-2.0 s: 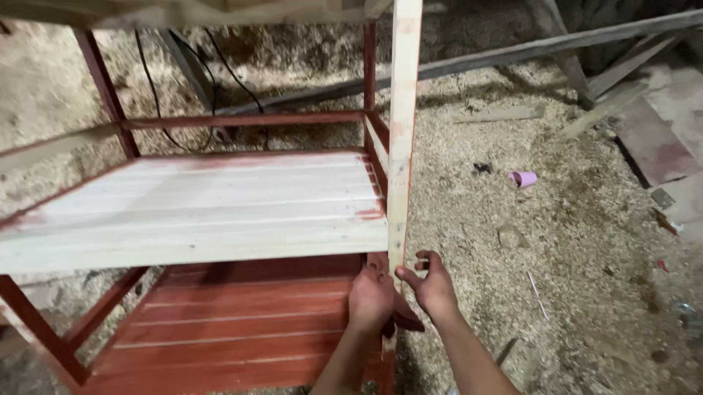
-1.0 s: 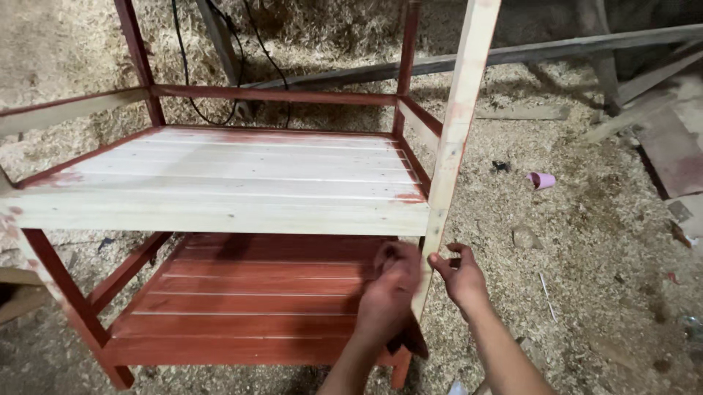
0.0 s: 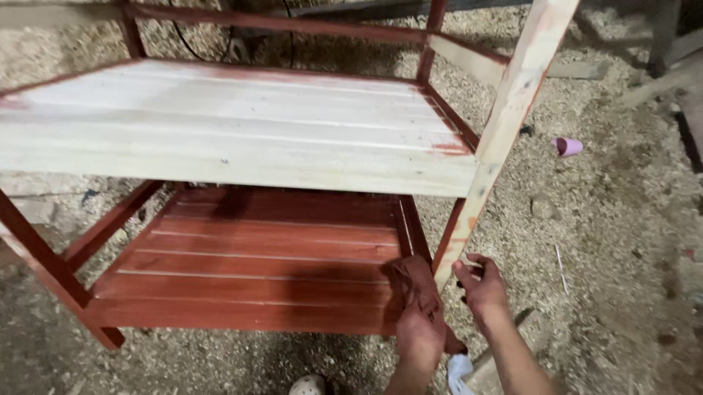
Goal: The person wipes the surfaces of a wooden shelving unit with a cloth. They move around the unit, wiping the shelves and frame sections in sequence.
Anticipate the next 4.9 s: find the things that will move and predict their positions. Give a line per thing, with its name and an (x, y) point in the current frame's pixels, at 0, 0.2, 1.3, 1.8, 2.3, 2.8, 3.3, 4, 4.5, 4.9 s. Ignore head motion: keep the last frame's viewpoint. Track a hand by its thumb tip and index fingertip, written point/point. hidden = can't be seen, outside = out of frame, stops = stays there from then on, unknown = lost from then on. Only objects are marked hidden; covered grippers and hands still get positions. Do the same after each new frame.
reddish-brown stained cloth: (420, 292) (416, 301) (416, 319) (424, 282) (404, 299) (438, 146) (436, 171) (440, 153) (408, 102) (423, 129)
left hand: (438, 305)/(421, 289) (432, 310)/(420, 298) (424, 306)/(414, 296) (435, 271)/(429, 278) (420, 293)/(414, 269) (445, 132)/(447, 122) (463, 160)/(425, 142) (478, 172)/(428, 143) (422, 141)/(401, 123) (466, 193)/(439, 155)
right hand: (456, 263)/(467, 257) (456, 261)/(470, 259) (454, 302)/(459, 298) (473, 289)/(467, 287) (466, 252)/(464, 247) (466, 170)/(511, 137) (468, 176)/(506, 142) (468, 175)/(495, 140) (459, 174)/(502, 153) (464, 178)/(499, 164)

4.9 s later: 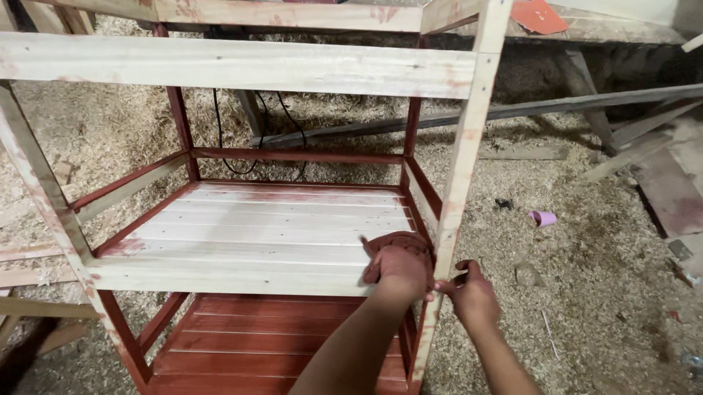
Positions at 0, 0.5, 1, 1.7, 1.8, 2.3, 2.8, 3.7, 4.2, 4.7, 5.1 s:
reddish-brown stained cloth: (400, 252) (408, 257) (401, 249) (410, 262) (412, 263) (470, 151) (428, 270) (454, 204) (442, 230) (432, 259) (457, 180)
left hand: (431, 301)/(413, 269) (432, 295)/(418, 282) (422, 276)/(413, 272) (434, 271)/(422, 257) (434, 270)/(427, 262) (458, 140)/(454, 124) (429, 256)/(417, 236) (445, 148)/(441, 131) (450, 209)/(432, 170) (431, 216)/(430, 209) (454, 133)/(455, 111)
right hand: (433, 284)/(459, 271) (443, 283)/(463, 268) (442, 285)/(466, 270) (448, 287)/(461, 272) (451, 287)/(460, 271) (464, 254)/(476, 257) (456, 186)/(466, 184) (455, 143)/(481, 133) (458, 141)/(479, 136) stops

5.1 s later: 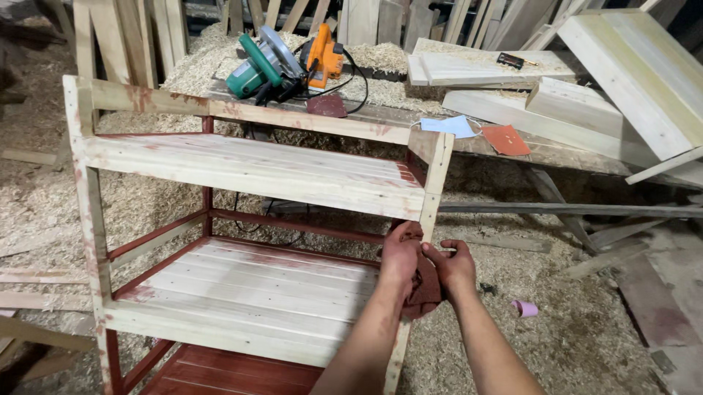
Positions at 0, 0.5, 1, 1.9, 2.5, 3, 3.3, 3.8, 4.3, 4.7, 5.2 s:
reddish-brown stained cloth: (418, 280) (394, 295) (290, 312) (161, 305) (136, 324) (123, 339) (174, 319) (124, 310) (140, 308) (137, 307) (133, 313)
left hand: (418, 242)/(421, 224) (385, 270)/(380, 250) (285, 283)/(296, 279) (93, 270)/(92, 265) (117, 282)/(114, 282) (117, 284)/(122, 283) (120, 285)/(111, 293) (116, 287)/(110, 297) (117, 287)/(120, 290) (118, 287)/(116, 295) (123, 286)/(119, 296)
right hand: (424, 248)/(443, 245) (421, 245)/(444, 244) (309, 291)/(292, 289) (162, 285)/(164, 284) (118, 319)/(133, 294) (113, 332)/(119, 307) (174, 299)/(184, 298) (102, 303)/(122, 297) (120, 302)/(151, 295) (124, 295)/(143, 289) (119, 311)/(149, 288)

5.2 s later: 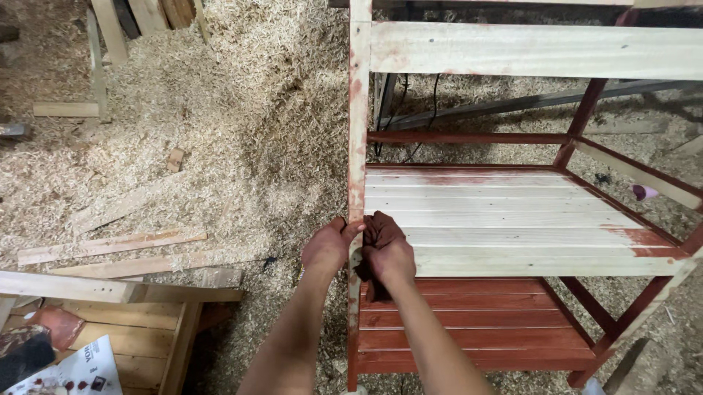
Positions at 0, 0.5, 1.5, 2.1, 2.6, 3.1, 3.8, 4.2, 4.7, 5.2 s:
reddish-brown stained cloth: (379, 248) (394, 263) (419, 250) (418, 249) (412, 247) (415, 251) (372, 259) (358, 216) (427, 172) (531, 128)
left hand: (364, 221)/(344, 233) (360, 222)/(347, 236) (362, 222)/(344, 237) (360, 222)/(342, 233) (357, 222)/(342, 230) (356, 222)/(341, 234) (339, 221)/(339, 233) (334, 268)/(352, 276) (387, 241)/(352, 194) (461, 229)/(434, 211)
right hand: (366, 248)/(379, 220) (388, 249)/(399, 239) (383, 253)/(378, 244) (376, 266)/(371, 263) (380, 273)/(366, 263) (359, 262)/(365, 253) (371, 218)/(358, 214) (396, 159)/(362, 161) (529, 106)/(454, 101) outside/(640, 9)

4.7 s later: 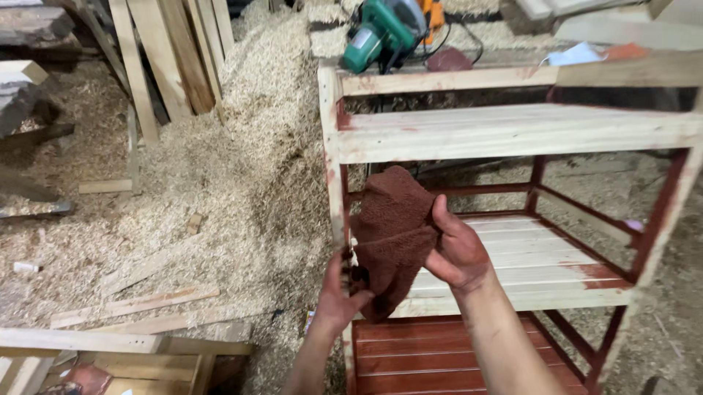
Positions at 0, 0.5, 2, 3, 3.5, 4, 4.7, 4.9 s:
reddish-brown stained cloth: (391, 236) (450, 205) (377, 301) (342, 243) (346, 220) (348, 210) (345, 208) (358, 223)
left hand: (370, 291)/(341, 253) (418, 279)/(404, 264) (312, 247)/(317, 248) (317, 191)/(315, 185) (329, 168)/(320, 175) stops
right hand: (441, 194)/(396, 190) (581, 147)/(494, 137) (401, 281)/(374, 273) (336, 227)/(341, 214) (360, 176)/(347, 178) (358, 191)/(344, 187) (342, 191)/(336, 178) (383, 204)/(365, 203)

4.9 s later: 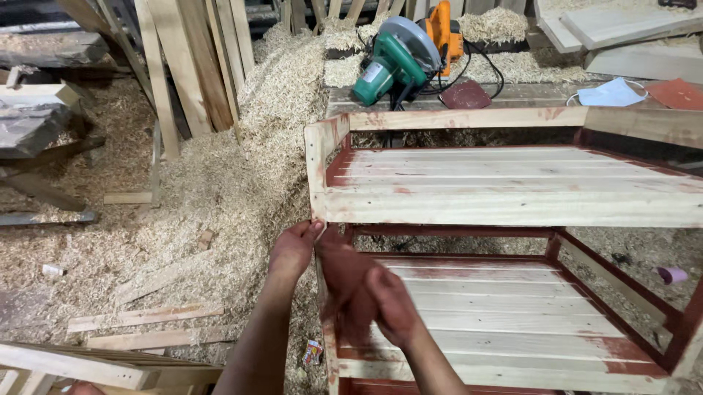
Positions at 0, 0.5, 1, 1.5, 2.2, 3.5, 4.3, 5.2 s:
reddish-brown stained cloth: (349, 285) (333, 269) (354, 312) (400, 357) (333, 295) (341, 330) (398, 297) (347, 289)
left hand: (320, 222)/(315, 224) (319, 224)/(317, 227) (318, 223)/(313, 224) (315, 229)/(315, 237) (266, 280)/(284, 292) (300, 305)/(307, 309) (356, 336)/(348, 315) (338, 322)/(314, 306)
right hand: (376, 268)/(359, 261) (329, 233)/(323, 236) (384, 307)/(364, 292) (430, 357)/(418, 334) (337, 262)/(335, 253) (338, 321)/(341, 309) (429, 289)/(406, 275) (347, 285)/(336, 274)

